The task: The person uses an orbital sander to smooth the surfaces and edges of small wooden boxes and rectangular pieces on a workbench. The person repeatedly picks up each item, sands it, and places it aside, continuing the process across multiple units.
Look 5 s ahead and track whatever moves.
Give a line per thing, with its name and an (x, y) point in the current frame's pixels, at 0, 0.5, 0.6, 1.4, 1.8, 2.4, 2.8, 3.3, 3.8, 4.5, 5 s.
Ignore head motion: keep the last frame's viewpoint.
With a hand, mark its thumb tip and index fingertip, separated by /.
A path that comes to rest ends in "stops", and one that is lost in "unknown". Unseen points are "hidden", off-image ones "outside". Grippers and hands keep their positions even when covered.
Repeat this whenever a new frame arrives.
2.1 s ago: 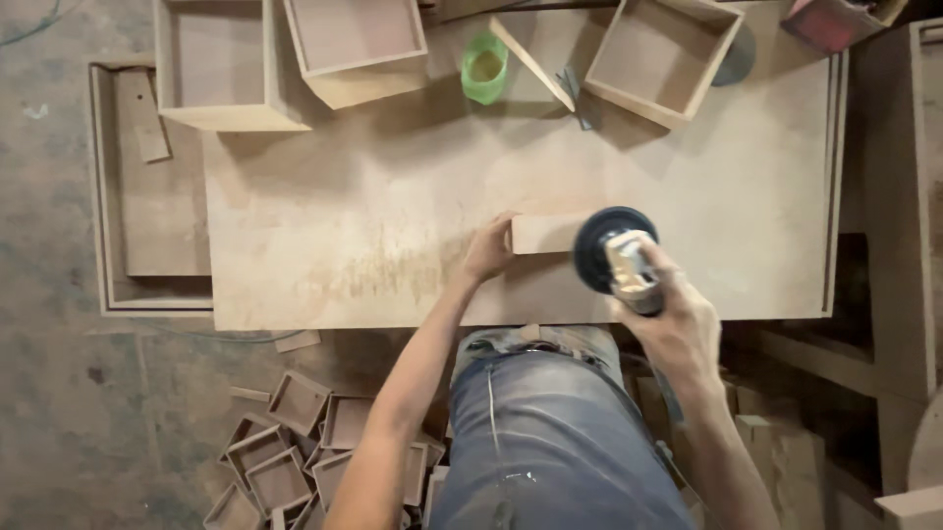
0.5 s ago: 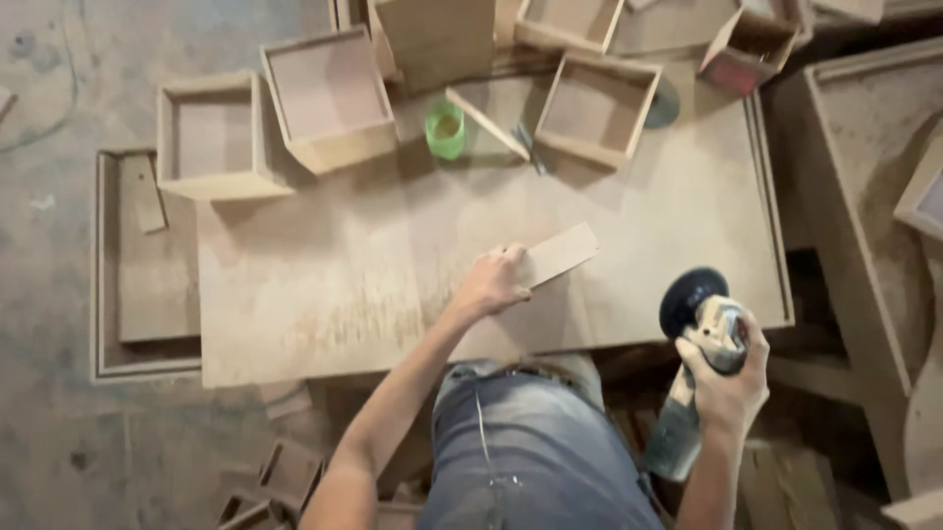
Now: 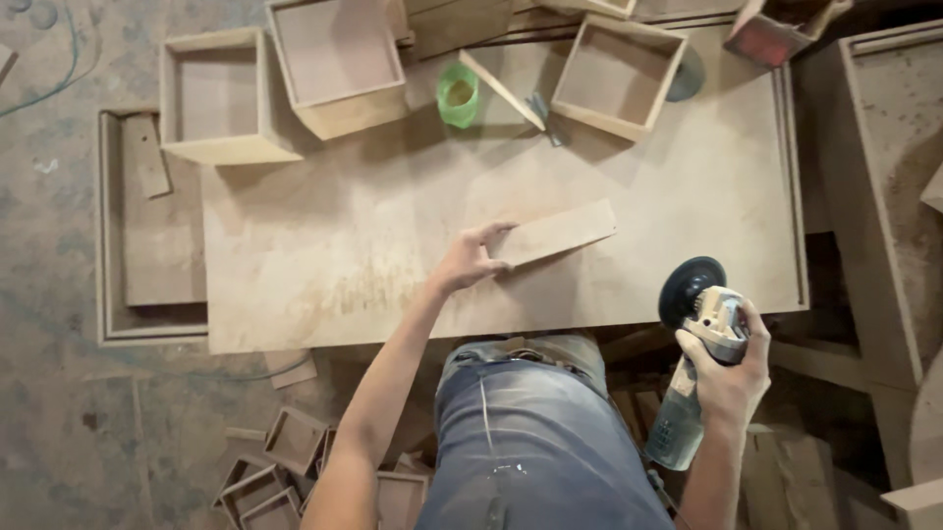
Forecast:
handheld sander with black disc: (707, 327) (689, 322) (689, 319) (583, 249) (518, 189) (570, 207) (612, 242) (645, 302) (604, 257) (557, 199) (604, 240)
small open wooden box: (554, 240) (549, 241) (543, 233) (532, 244) (538, 251) (527, 249) (536, 245) (537, 252) (535, 244) (527, 254) (533, 244)
left hand: (510, 268)/(517, 226) (490, 239)/(494, 242) (482, 228)/(489, 237) (485, 263)/(472, 270) (483, 265)/(474, 272) (481, 266)/(471, 277) (484, 258)/(473, 271) (524, 205)/(526, 199) (498, 267)/(487, 272) (493, 271)/(487, 285) (495, 267)/(487, 280)
right hand: (681, 333)/(744, 303) (663, 330)/(723, 296) (662, 329)/(723, 296) (568, 270)/(597, 223) (509, 215)/(522, 164) (558, 226)/(581, 183) (595, 261)/(623, 221) (621, 315)/(663, 282) (585, 274)/(615, 233) (545, 220)/(560, 176) (590, 260)/(613, 218)

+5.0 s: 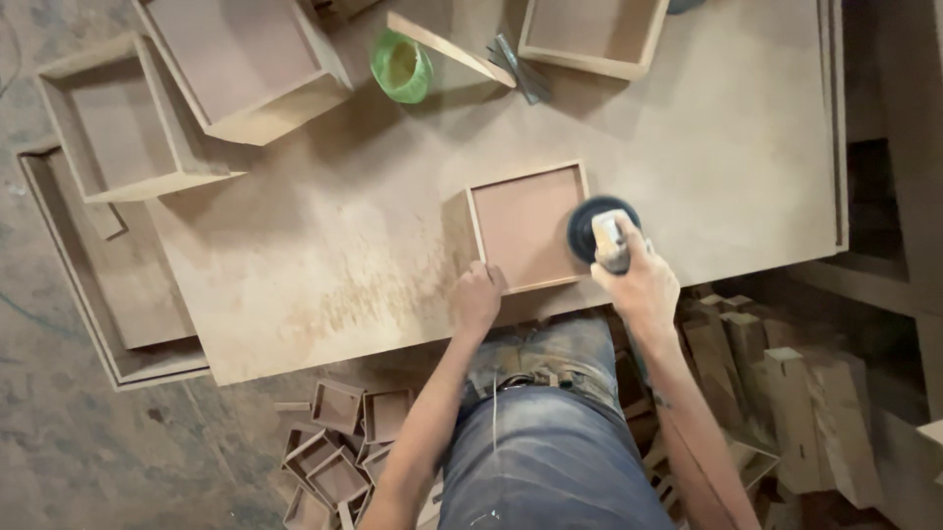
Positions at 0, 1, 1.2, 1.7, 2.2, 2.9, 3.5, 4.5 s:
handheld sander with black disc: (610, 243) (540, 239) (496, 228) (550, 210) (618, 265) (601, 269) (566, 232) (740, 370)
small open wooden box: (530, 228) (532, 249) (541, 245) (523, 253) (532, 242) (552, 262) (550, 260) (558, 270)
left hand: (490, 263)/(485, 276) (510, 275)/(501, 288) (505, 281)/(501, 288) (507, 275)/(500, 291) (506, 276)/(493, 283) (510, 276)/(497, 280) (507, 279)/(498, 286) (493, 272)/(491, 263)
right hand: (595, 268)/(620, 215) (532, 267)/(535, 216) (496, 258)/(486, 211) (546, 238)/(546, 186) (601, 292)/(628, 242) (580, 292)/(609, 245) (558, 258)/(572, 208) (704, 369)/(775, 354)

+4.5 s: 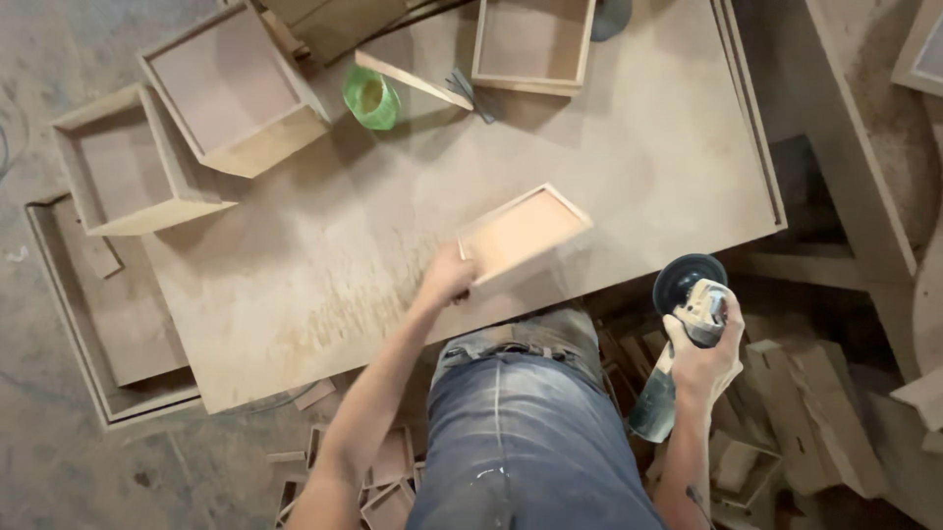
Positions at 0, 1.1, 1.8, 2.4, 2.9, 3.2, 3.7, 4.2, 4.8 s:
handheld sander with black disc: (697, 314) (643, 283) (663, 297) (599, 264) (521, 227) (494, 197) (467, 180) (504, 164) (486, 168)
small open wooden box: (523, 238) (488, 251) (519, 253) (516, 226) (497, 197) stops
left hand: (470, 265)/(468, 258) (450, 242)/(439, 232) (506, 187)/(505, 173) (478, 268)/(472, 257) (446, 261)/(448, 257) (478, 266)/(472, 260) (481, 260)/(476, 275) stops
right hand: (666, 318)/(725, 292) (620, 301)/(672, 262) (636, 312)/(692, 277) (584, 287)/(615, 237) (520, 259)/(521, 201) (494, 229)/(491, 170) (469, 212)/(461, 153) (496, 193)/(503, 134) (486, 198)/(483, 140)

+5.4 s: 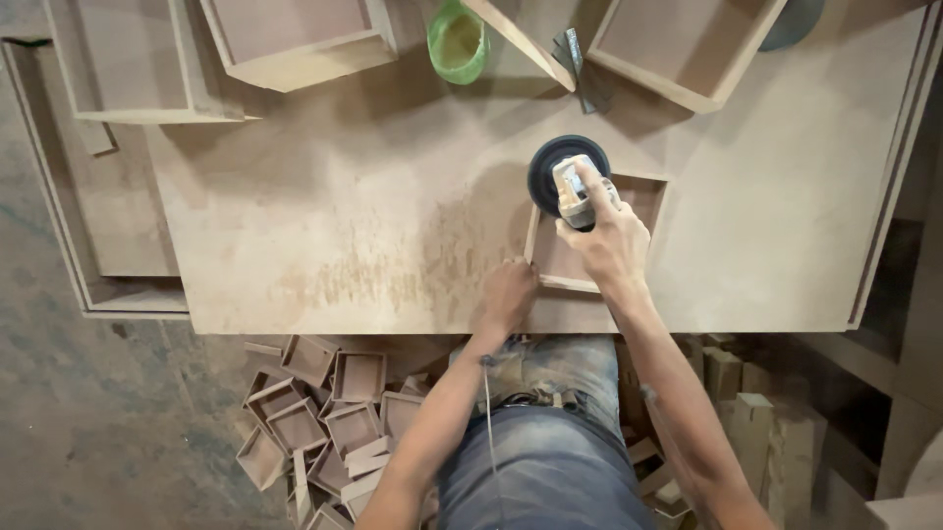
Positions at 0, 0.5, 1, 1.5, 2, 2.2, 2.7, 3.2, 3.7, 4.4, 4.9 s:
handheld sander with black disc: (575, 190) (624, 200) (669, 211) (589, 192) (676, 212) (697, 225) (683, 281) (690, 240) (657, 322) (595, 322) (585, 310)
small open wooden box: (594, 233) (597, 230) (597, 229) (601, 229) (600, 228) (598, 228) (601, 236) (608, 231) (610, 232) (610, 222) (603, 218)
left hand: (533, 265)/(525, 276) (536, 266)/(525, 274) (532, 263)/(520, 274) (530, 265)/(521, 276) (526, 262)/(514, 275) (523, 261)/(511, 273) (523, 264)/(509, 275) (530, 261)/(514, 274) (531, 261)/(515, 271) (553, 176)/(547, 168) (549, 175)/(543, 165)
right hand: (563, 225)/(584, 161) (605, 230)/(637, 169) (639, 231)/(690, 180) (573, 224)/(597, 164) (653, 235)/(699, 182) (671, 247)/(721, 197) (653, 296)/(707, 258) (663, 265)/(713, 217) (633, 346)/(674, 306) (579, 348)/(605, 306) (569, 340)/(596, 295)

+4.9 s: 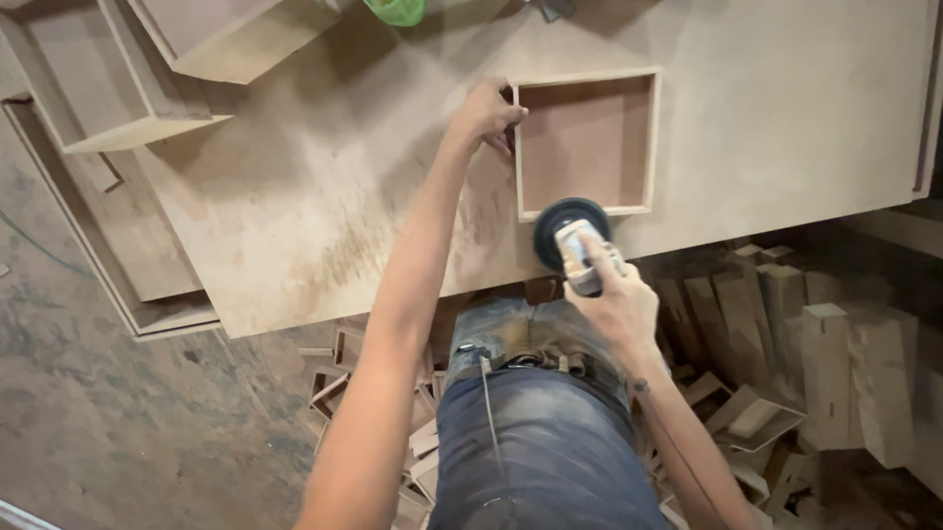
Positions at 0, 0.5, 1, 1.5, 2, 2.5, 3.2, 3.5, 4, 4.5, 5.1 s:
handheld sander with black disc: (579, 252) (604, 247) (629, 244) (681, 256) (670, 204) (656, 216) (630, 258) (554, 214) (502, 217) (688, 168) (800, 376)
small open wooden box: (585, 144) (588, 141) (580, 141) (578, 144) (571, 144) (570, 143) (583, 169) (555, 185) (538, 193) (545, 195) (825, 217)
left hand: (524, 111)/(518, 102) (523, 109)/(519, 101) (513, 109)/(512, 99) (509, 111)/(508, 99) (506, 111)/(503, 100) (506, 109)/(503, 98) (516, 229)/(513, 219) (551, 292)/(554, 269) (588, 288)/(580, 256) (554, 253)/(552, 242) (743, 171)/(753, 143)
right hand: (568, 287)/(587, 232) (585, 276)/(619, 227) (611, 278)/(644, 226) (649, 276)/(703, 231) (645, 234)/(687, 177) (636, 247)/(667, 192) (613, 293)/(659, 232) (571, 259)/(564, 192) (535, 247)/(492, 196) (660, 212)/(722, 146) (757, 380)/(827, 390)

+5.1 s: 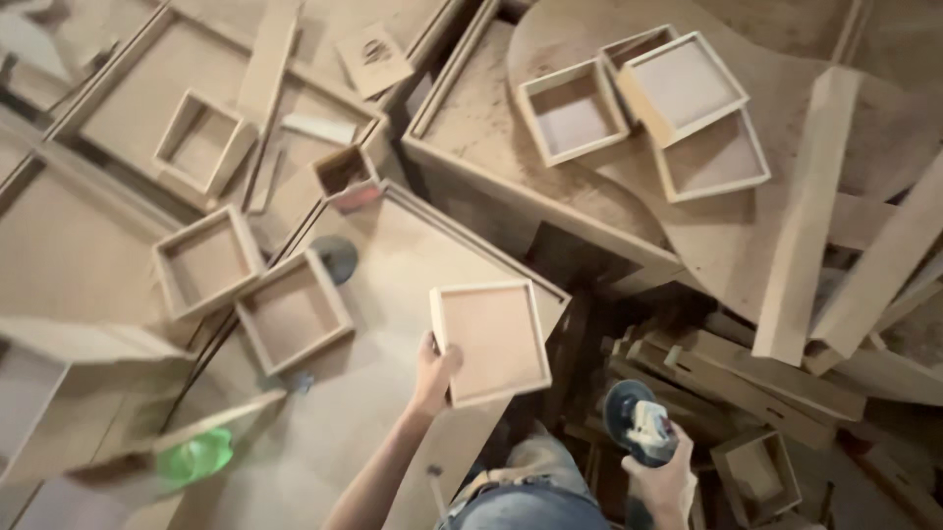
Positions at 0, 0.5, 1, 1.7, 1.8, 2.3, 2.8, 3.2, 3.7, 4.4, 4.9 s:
handheld sander with black disc: (645, 428) (651, 417) (614, 395) (490, 405) (491, 401) (490, 400) (466, 369) (470, 362) (431, 369) (305, 510) (318, 441)
small open wooden box: (491, 342) (591, 68) (585, 12) hidden hidden hidden hidden hidden hidden hidden hidden
shallow wooden tray box: hidden hidden hidden (57, 511) (65, 489) (77, 513) (329, 396) (353, 387) (347, 392) (366, 363) (365, 386)
left hand: (456, 349)/(453, 332) (574, 117)/(569, 119) (490, 401)/(494, 407) (142, 489)/(113, 488) (124, 495)/(105, 488) outside (319, 441)/(317, 438) (343, 453)/(335, 448) (355, 446)/(331, 446) (350, 439)/(338, 427) (364, 438)/(343, 435)
right hand: (625, 456)/(671, 422) (636, 445)/(676, 412) (607, 430)/(636, 382) (490, 431)/(491, 374) (487, 424)/(489, 366) (488, 430)/(497, 366) (475, 408)/(482, 346) (480, 398)/(482, 337) (427, 404)/(439, 342) (340, 518)/(278, 501) (343, 468)/(296, 421)

